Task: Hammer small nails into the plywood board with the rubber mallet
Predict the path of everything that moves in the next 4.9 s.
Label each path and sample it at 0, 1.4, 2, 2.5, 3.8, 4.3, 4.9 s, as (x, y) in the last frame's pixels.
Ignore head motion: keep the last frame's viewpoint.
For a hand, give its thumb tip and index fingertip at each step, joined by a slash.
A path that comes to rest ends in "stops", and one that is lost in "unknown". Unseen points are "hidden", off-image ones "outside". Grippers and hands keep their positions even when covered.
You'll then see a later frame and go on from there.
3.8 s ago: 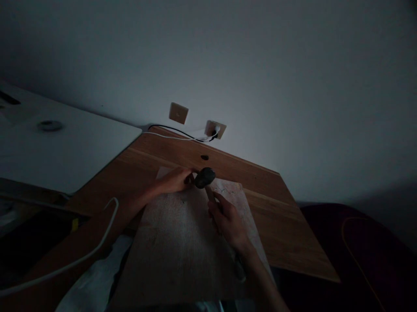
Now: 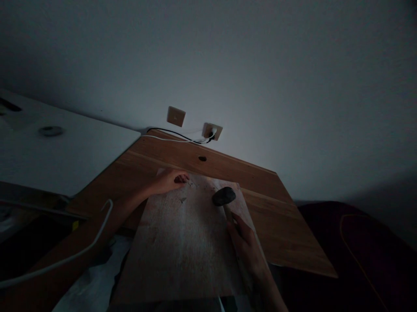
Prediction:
rubber mallet: (229, 216) (210, 206) (214, 215) (215, 215) (193, 194) (196, 199) (227, 228)
small nail: hidden hidden hidden (179, 180) (171, 178) (174, 177) (187, 181)
left hand: (183, 185)/(188, 182) (180, 183)/(189, 173) (180, 195)/(190, 197) (177, 182)/(179, 182) (174, 183)/(182, 171) stops
right hand: (227, 218)/(222, 213) (207, 214)/(205, 204) (213, 220)/(209, 213) (213, 220)/(210, 213) (189, 198)/(186, 191) (193, 205)/(191, 196) (222, 251)/(218, 227)

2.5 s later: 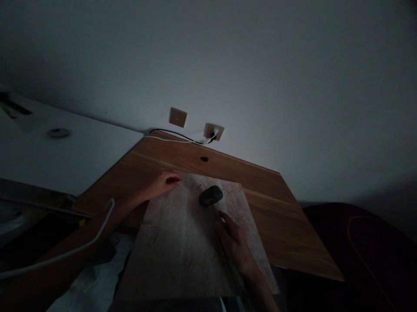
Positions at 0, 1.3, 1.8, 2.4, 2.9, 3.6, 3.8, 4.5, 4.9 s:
rubber mallet: (217, 215) (195, 194) (198, 199) (228, 228) (292, 218) stops
plywood board: (197, 229) (197, 229) (197, 229) (197, 229) (198, 225) (268, 219) (281, 216) stops
small nail: (180, 180) (172, 178) (175, 178) (188, 181) (188, 181) hidden hidden hidden hidden
left hand: (179, 182)/(181, 182) (176, 183)/(184, 171) (176, 184)/(183, 170) (177, 184)/(182, 172) (151, 218)/(154, 199) (236, 222)/(236, 205) (238, 203)/(239, 195) (211, 177)/(208, 179) (211, 181)/(210, 181)
right hand: (215, 220)/(212, 213) (191, 198)/(188, 191) (194, 205)/(193, 196) (223, 252)/(220, 228) (213, 293)/(219, 251) (288, 264)/(294, 247) (307, 266)/(307, 253) (202, 218)/(201, 221) (205, 218)/(203, 222)

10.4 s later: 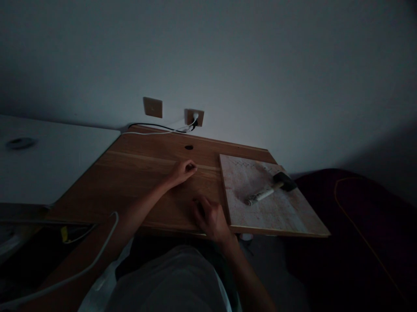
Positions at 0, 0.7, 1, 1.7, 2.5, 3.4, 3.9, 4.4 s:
plywood board: (263, 189) (262, 189) (260, 190) (193, 206) (187, 208) stops
left hand: (197, 169)/(196, 170) (236, 203)/(237, 193) (238, 202)/(233, 193) (161, 198)/(163, 193) (166, 173)/(173, 173) (173, 174)/(177, 178) (180, 173)/(177, 176) (180, 174)/(184, 174)
right hand: (195, 206)/(191, 206) (299, 206)/(306, 203) unknown

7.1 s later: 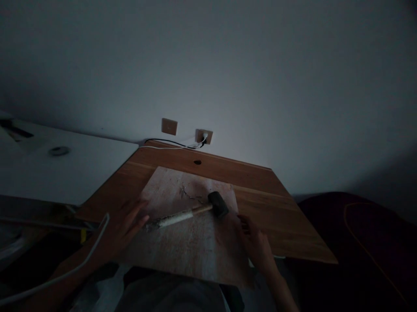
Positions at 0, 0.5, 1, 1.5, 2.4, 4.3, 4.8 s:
rubber mallet: (195, 211) (195, 211) (195, 211) (195, 211) (195, 211) hidden (263, 224)
plywood board: (188, 215) (155, 197) (148, 194) (153, 196) (207, 217) stops
left hand: (141, 218)/(149, 206) (103, 203)/(114, 195) unknown
right hand: (238, 222)/(235, 218) (198, 206)/(196, 197) (196, 208)/(195, 199) (201, 208)/(201, 196) (251, 231)/(249, 228) unknown

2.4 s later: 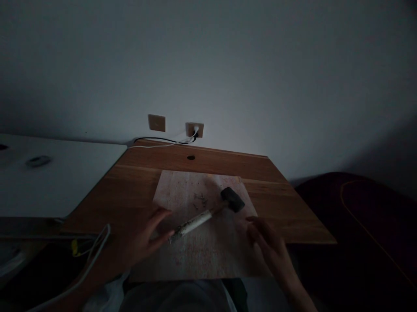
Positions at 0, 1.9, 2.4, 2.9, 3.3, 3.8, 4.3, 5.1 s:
rubber mallet: (212, 212) hidden (253, 222) stops
left hand: (168, 227)/(170, 215) (222, 182)/(226, 182) (229, 183)/(232, 183) (228, 183)/(230, 183) (228, 183)/(232, 184) (227, 184)/(232, 185) (228, 185)/(232, 183) (186, 202)/(197, 204)

